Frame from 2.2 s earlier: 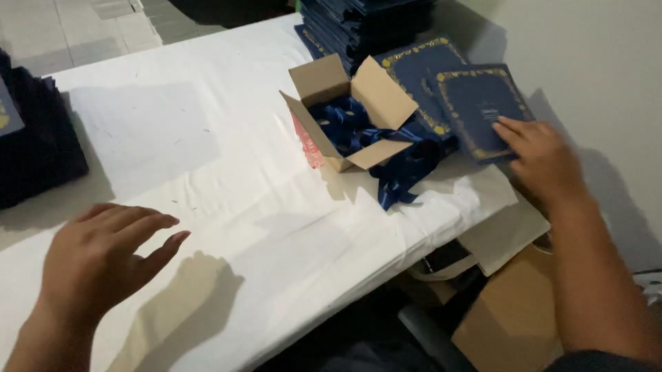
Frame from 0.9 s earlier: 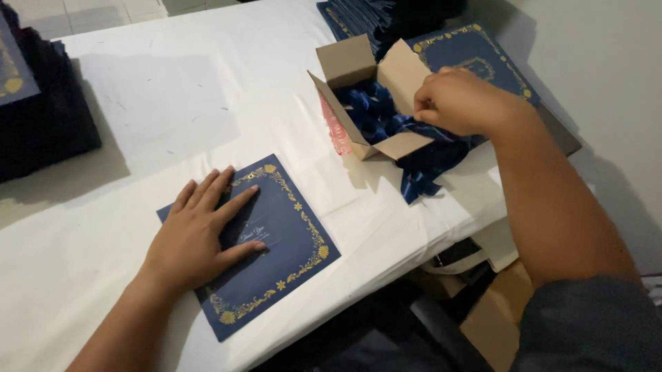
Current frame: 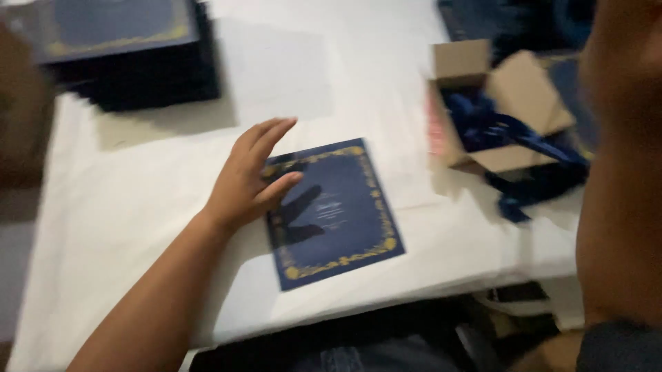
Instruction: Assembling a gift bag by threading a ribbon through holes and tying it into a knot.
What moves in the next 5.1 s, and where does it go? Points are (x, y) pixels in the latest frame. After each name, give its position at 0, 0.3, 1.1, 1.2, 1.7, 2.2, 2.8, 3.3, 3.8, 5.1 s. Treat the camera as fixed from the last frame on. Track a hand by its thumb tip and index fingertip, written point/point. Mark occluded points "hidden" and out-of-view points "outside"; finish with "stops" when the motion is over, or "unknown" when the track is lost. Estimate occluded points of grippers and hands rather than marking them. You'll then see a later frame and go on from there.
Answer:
navy satin ribbon: hidden (295, 163) (354, 189) (356, 188) (394, 164) (400, 156) (396, 151) (389, 152) stops
left hand: (300, 174)/(294, 122) (294, 169)/(268, 118) (256, 169)/(252, 173) (255, 167)/(256, 168) (313, 193)/(311, 184) (290, 174)/(296, 164) (296, 177)/(307, 171) (296, 174)/(297, 161) (298, 171)/(299, 170) (297, 181)/(303, 176)
right hand: outside/(610, 5) (279, 164)/(278, 157) (448, 210)/(447, 201) (442, 205)/(443, 200) (312, 221)/(300, 167) (310, 170)/(301, 162) (315, 166)/(308, 170) (314, 172)/(311, 169) (313, 175)/(308, 175) (312, 177)/(305, 178)

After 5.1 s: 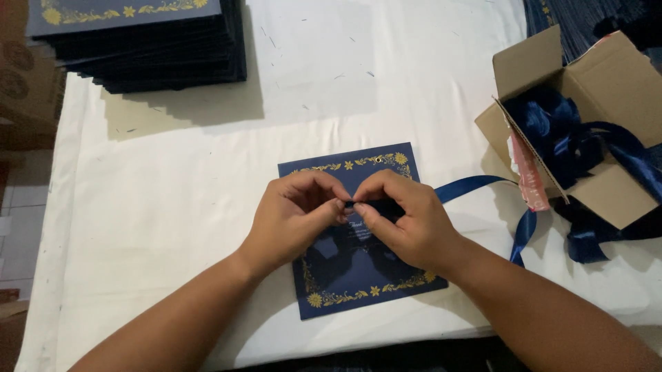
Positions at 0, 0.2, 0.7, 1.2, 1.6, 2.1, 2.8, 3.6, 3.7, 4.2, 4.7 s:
navy gift bag with gold floral border: (361, 228) (361, 228) (361, 228) (361, 228) (361, 228) (361, 228) (352, 235) (355, 252) (357, 253) (359, 257) (360, 261)
navy satin ribbon: (460, 186) (459, 187) (463, 186) (462, 187) (461, 185) (494, 181) (479, 172) (469, 175) stops
left hand: (344, 201)/(351, 197) (340, 204)/(348, 199) (343, 212)/(351, 210) (345, 205)/(348, 198) (343, 201)/(348, 209) (358, 164)/(353, 143) (359, 164)/(352, 147) (355, 164)/(359, 172) (351, 168)/(362, 177) (356, 174)/(365, 173) (362, 185)/(365, 177)
right hand: (363, 201)/(354, 201) (361, 204)/(350, 206) (367, 190)/(356, 210) (361, 196)/(356, 201) (356, 205)/(350, 204) (389, 164)/(388, 166) (389, 167)/(388, 172) (373, 180)/(378, 181) (373, 177)/(378, 181) (370, 181)/(378, 185) (358, 190)/(366, 157)

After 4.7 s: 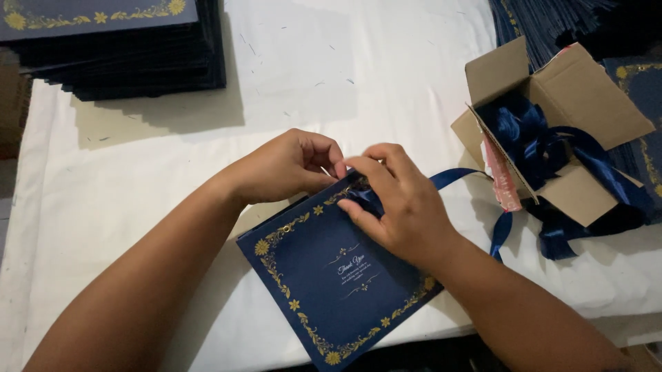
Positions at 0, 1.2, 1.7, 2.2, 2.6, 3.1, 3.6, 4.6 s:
navy satin ribbon: (447, 177) (369, 195) (378, 197) (376, 161) (284, 150) (295, 198) (319, 183) (325, 186)
left hand: (345, 191)/(348, 183) (320, 158)/(327, 151) (366, 202)/(368, 182) (359, 158)/(361, 156) (172, 28)/(223, 47) (332, 189)/(373, 135) (315, 193)/(301, 134) (283, 185)/(288, 140)
right hand: (341, 197)/(348, 164) (354, 221)/(356, 172) (391, 200)/(393, 189) (364, 216)/(346, 202) (343, 231)/(363, 240) (327, 199)/(309, 126) (318, 202)/(337, 160) (314, 184)/(308, 175)

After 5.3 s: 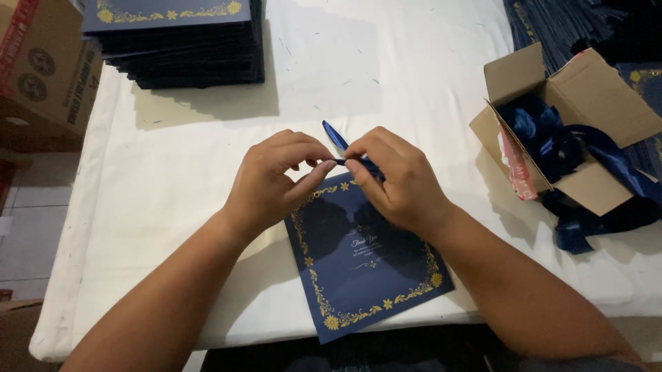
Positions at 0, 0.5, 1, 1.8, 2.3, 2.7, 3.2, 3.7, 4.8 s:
navy satin ribbon: (364, 165) (362, 167) (364, 168) (369, 169) (373, 167) (373, 168) (349, 166) (350, 170) (406, 182)
left hand: (329, 162)/(336, 156) (331, 166)/(336, 160) (330, 167)/(337, 158) (336, 178)/(342, 168) (331, 167)/(337, 161) (342, 173)/(346, 165) (330, 168)/(334, 178) (313, 187)/(309, 187) (324, 181)/(319, 192)
right hand: (347, 158)/(343, 158) (347, 164)/(345, 166) (349, 159)/(344, 167) (349, 158)/(347, 171) (351, 153)/(349, 158) (349, 156)/(348, 160) (343, 168)/(339, 169) (338, 175)/(336, 173) (331, 196)/(334, 197)

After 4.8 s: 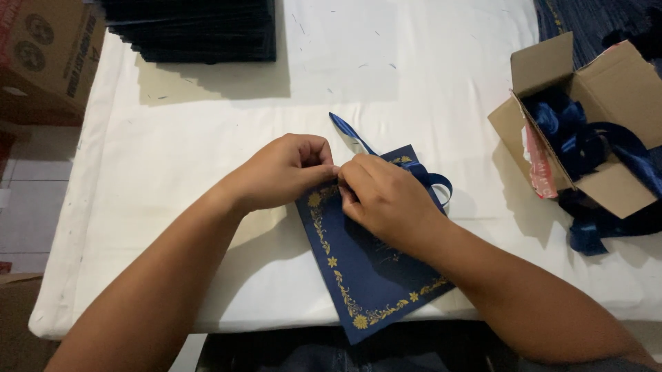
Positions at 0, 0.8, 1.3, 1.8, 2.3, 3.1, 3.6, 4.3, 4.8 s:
navy gift bag with gold floral border: (379, 238) (379, 240) (378, 238) (377, 241) (384, 245) (358, 257) stops
navy satin ribbon: (422, 175) (419, 179) (419, 175) (344, 192) (364, 207) (350, 198) (359, 198) (352, 198) (356, 190)
left hand: (336, 169)/(330, 180) (330, 197)/(332, 195) (333, 190)/(342, 178) (264, 105)/(270, 95) (312, 161)/(289, 172) (313, 130)/(304, 126) (340, 205)/(343, 197) (332, 205)/(334, 197) (334, 186)/(331, 188)
right hand: (343, 185)/(346, 187) (341, 193)/(343, 194) (341, 193)/(343, 192) (324, 222)/(330, 164) (364, 154)/(375, 138) (382, 126)/(392, 121) (377, 206)/(378, 186) (378, 193)/(376, 190) (369, 198)/(367, 185)

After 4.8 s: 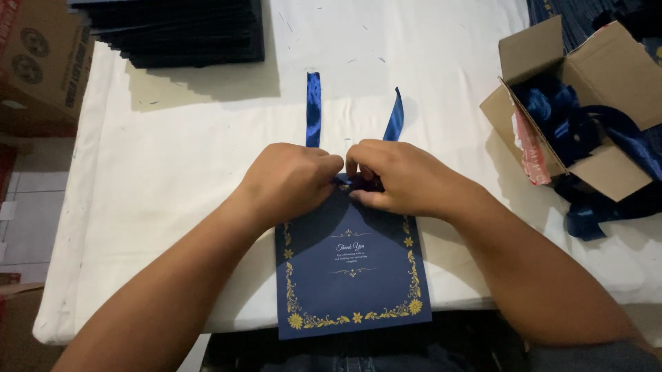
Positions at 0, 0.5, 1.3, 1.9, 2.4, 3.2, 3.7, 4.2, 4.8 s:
left hand: (326, 181)/(323, 183) (331, 179)/(336, 168) (315, 200)/(326, 180) (340, 187)/(301, 187) (308, 152)/(298, 157) (350, 93)/(309, 100) (335, 106)/(334, 98) (337, 104)/(341, 91) (331, 103)/(342, 85)
right hand: (360, 191)/(358, 179) (365, 195)/(364, 186) (375, 151)/(391, 160) (395, 132)/(407, 154) (372, 150)/(382, 155) (358, 105)/(362, 102) (351, 87)/(352, 89) (349, 85)/(345, 87) (334, 95)/(335, 103)

